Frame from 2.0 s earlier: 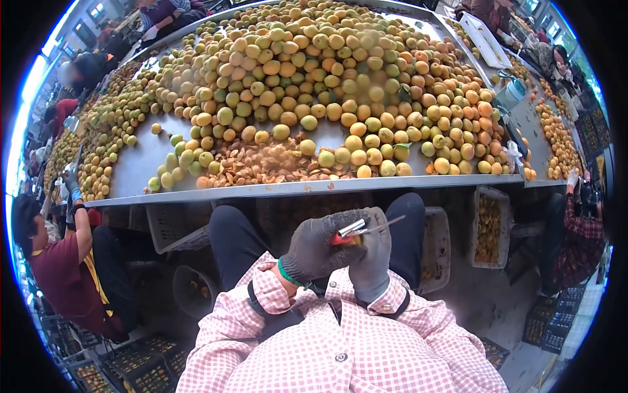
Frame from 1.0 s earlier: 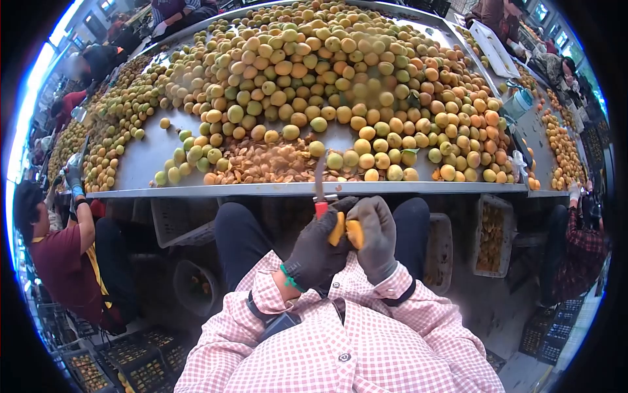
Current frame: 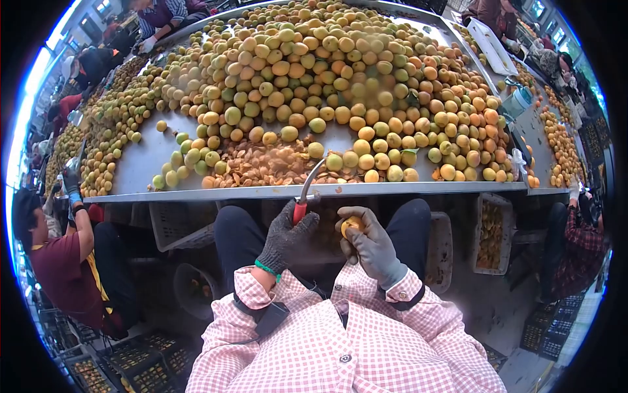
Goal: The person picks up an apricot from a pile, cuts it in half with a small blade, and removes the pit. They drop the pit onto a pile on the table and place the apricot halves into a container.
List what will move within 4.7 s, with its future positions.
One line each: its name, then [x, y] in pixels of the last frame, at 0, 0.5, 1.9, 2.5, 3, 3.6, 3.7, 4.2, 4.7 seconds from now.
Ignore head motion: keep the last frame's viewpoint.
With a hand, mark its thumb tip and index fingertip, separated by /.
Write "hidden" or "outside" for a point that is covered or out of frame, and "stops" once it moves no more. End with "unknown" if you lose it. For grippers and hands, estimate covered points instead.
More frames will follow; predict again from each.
red-handled curved knife: [303, 197] [276, 202] [295, 207] [290, 206] [286, 204] [301, 212] [313, 218] [326, 238] [330, 263]
orange-yellow apricot: [351, 227] [329, 182] [338, 150] [333, 210] hidden hidden hidden hidden hidden
yellow-green apricot: [289, 134] [289, 134] [289, 134] [289, 134] [293, 120] [333, 216] [332, 229] [344, 246] [344, 257]
left hand: [315, 218]/[309, 203] [289, 216]/[299, 208] [307, 227]/[311, 220] [302, 223]/[307, 217] [299, 221]/[304, 213] [313, 232]/[315, 217] [321, 242]/[321, 225] [332, 267]/[331, 246] [334, 283]/[338, 262]
right hand: [347, 228]/[341, 214] [331, 165]/[321, 169] [334, 154]/[333, 140] [328, 215]/[323, 204] [280, 136]/[280, 120] [313, 224]/[315, 200] [313, 238]/[316, 215] [324, 259]/[327, 236] [325, 269]/[330, 246]

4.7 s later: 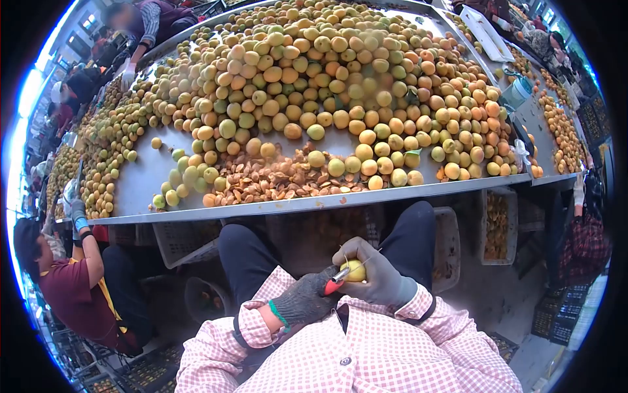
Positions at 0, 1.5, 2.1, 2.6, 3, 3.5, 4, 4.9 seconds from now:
red-handled curved knife: [339, 277] [330, 258] [358, 266] [362, 267] [362, 266] [317, 210] [351, 278] [357, 253]
yellow-green apricot: [353, 271] [357, 266] [378, 263] [379, 270] [376, 272] [395, 240] [396, 262] [386, 252]
left hand: [344, 297]/[347, 275] [343, 285]/[345, 275] [361, 281]/[350, 257] [356, 282]/[351, 264] [357, 282]/[356, 263] [341, 242]/[332, 216] [351, 290]/[356, 267] [357, 262]/[353, 240]
right hand: [335, 287]/[339, 264] [343, 288]/[339, 252] [361, 278]/[368, 257] [357, 287]/[366, 260] [354, 284]/[368, 259] [383, 250]/[389, 219] [378, 288]/[387, 247] [372, 253]/[386, 230]

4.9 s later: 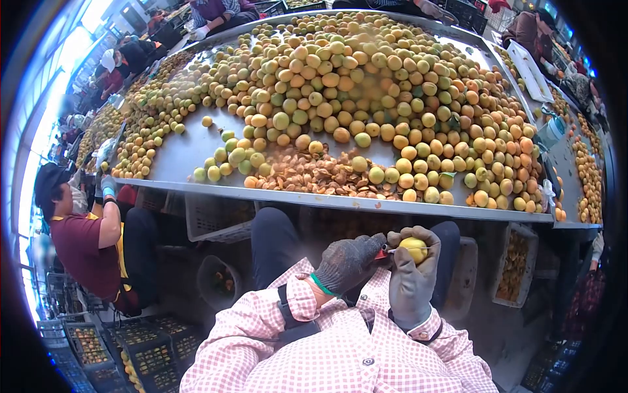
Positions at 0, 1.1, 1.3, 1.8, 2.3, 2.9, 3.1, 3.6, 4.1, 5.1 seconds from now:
red-handled curved knife: [384, 253] [370, 245] [375, 247] [380, 263] [376, 266] [386, 245] [392, 251] [386, 246] [358, 226] [403, 240]
yellow-green apricot: [412, 251] [414, 243] [412, 245] [419, 247] [414, 254] [417, 240] [422, 239] [416, 228] [421, 232] [395, 249]
left hand: [381, 261]/[382, 240] [378, 274]/[380, 261] [383, 269]/[384, 258] [382, 275]/[384, 259] [379, 271]/[387, 251] [386, 267]/[387, 247] [393, 271]/[393, 246] [390, 264]/[388, 246] [374, 254]/[376, 242] [403, 273]/[410, 218]
right hand: [400, 249]/[415, 230] [402, 259]/[415, 223] [398, 263]/[403, 226] [403, 260]/[409, 228] [391, 269]/[406, 237] [420, 257]/[409, 220] [433, 253]/[410, 215] [432, 238]/[401, 211] [439, 226]/[419, 220] [391, 242]/[394, 237]

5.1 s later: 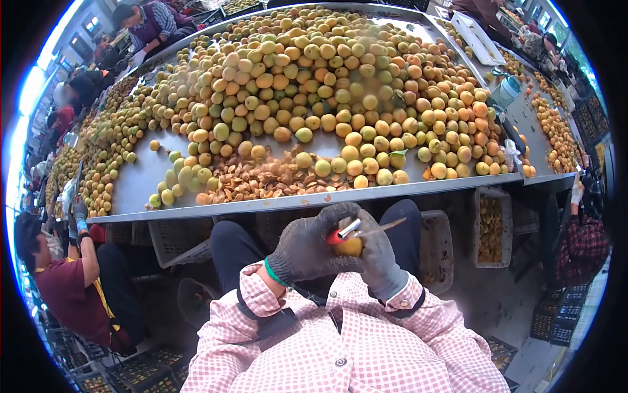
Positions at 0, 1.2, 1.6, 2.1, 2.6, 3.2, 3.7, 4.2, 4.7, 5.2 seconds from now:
red-handled curved knife: [351, 231] [362, 253] [347, 229] [382, 252] [367, 220] [335, 173] [326, 178] [326, 178] [326, 178] [334, 171]
yellow-green apricot: [347, 242] [361, 232] [376, 227] [378, 229] [364, 211] [364, 204] [360, 249] [378, 222] [300, 235] [374, 203]
left hand: [360, 265]/[354, 208] [371, 248]/[381, 205] [380, 244]/[373, 216] [381, 262]/[380, 200] [375, 235]/[358, 175] [362, 220]/[356, 173] [355, 257]/[354, 230] [334, 249]/[332, 225] [293, 223]/[301, 224] [321, 186]/[315, 169]
right hand: [343, 234]/[346, 228] [340, 244]/[354, 216] [390, 210]/[382, 210] [358, 231]/[365, 217] [375, 193]/[349, 199] [376, 172]/[354, 183] [339, 248]/[353, 219] [388, 194]/[374, 203] [318, 228]/[318, 204] [376, 196]/[370, 188]

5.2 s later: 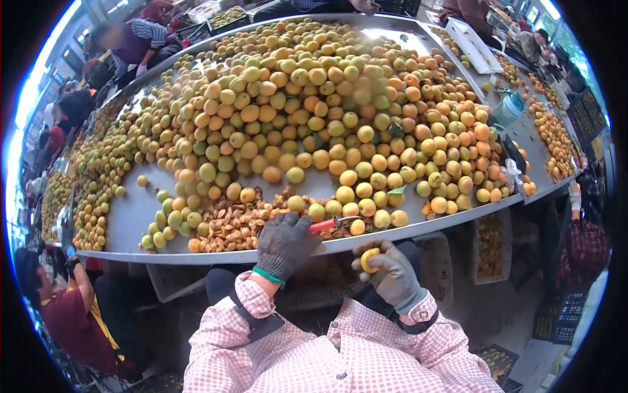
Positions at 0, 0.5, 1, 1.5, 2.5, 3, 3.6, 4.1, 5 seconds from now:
red-handled curved knife: [329, 224] [326, 233] [283, 271] [291, 307] [264, 296] [280, 301] [272, 321] [246, 324] [247, 299]
yellow-green apricot: [371, 260] [357, 263] [348, 304] [332, 323] [335, 331] [336, 327] [335, 337] [319, 301] hidden
left hand: [315, 239]/[308, 222] [323, 250]/[314, 235] [299, 278]/[305, 272] [289, 292]/[302, 281] [284, 297]/[299, 298] [307, 302]/[312, 297] [270, 313]/[289, 315] [209, 291]/[232, 305] [231, 270]/[242, 280]
right hand: [373, 254]/[367, 243] [354, 252]/[346, 238] [348, 290]/[333, 286] [314, 332]/[316, 319] [320, 343]/[321, 321] [318, 333]/[322, 317] [317, 345]/[323, 326] [316, 275]/[303, 287] [300, 234]/[300, 225]

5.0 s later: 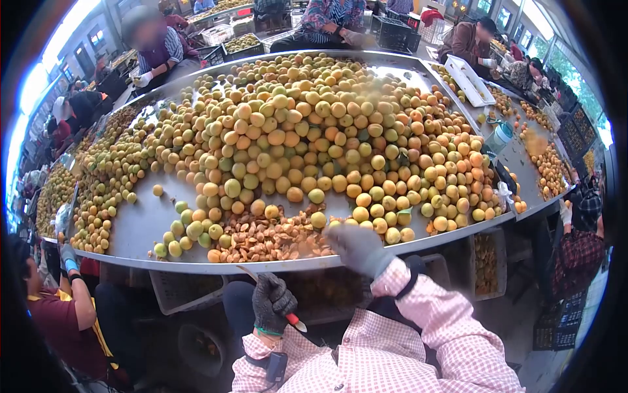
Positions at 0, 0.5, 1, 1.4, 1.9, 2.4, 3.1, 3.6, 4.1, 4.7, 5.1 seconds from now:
red-handled curved knife: [277, 303] [299, 312] [335, 310] [339, 322] [347, 315] [341, 313] [352, 300] [340, 283] [359, 324] [353, 321] hidden
golden yellow apricot: hidden [329, 193] [357, 285] [377, 316] [369, 319] [370, 316] [366, 307] [390, 293] [398, 317] [390, 317] [380, 330]
left hand: [260, 276]/[272, 285] [309, 284]/[312, 281] [350, 316]/[349, 297] [351, 331]/[349, 316] [348, 328]/[344, 308] [353, 327]/[343, 308] [355, 310]/[348, 296] [361, 311]/[348, 283] [358, 333]/[362, 316] [349, 326]/[351, 312] [356, 324]/[354, 315]
right hand: [328, 243]/[328, 236] [324, 207]/[325, 195] [341, 296]/[342, 285] [361, 337]/[365, 308] [352, 334]/[355, 316] [353, 329]/[359, 311] [351, 310]/[363, 296] [386, 298]/[380, 283] [398, 331]/[390, 304] [376, 334]/[376, 307] [367, 346]/[369, 324]

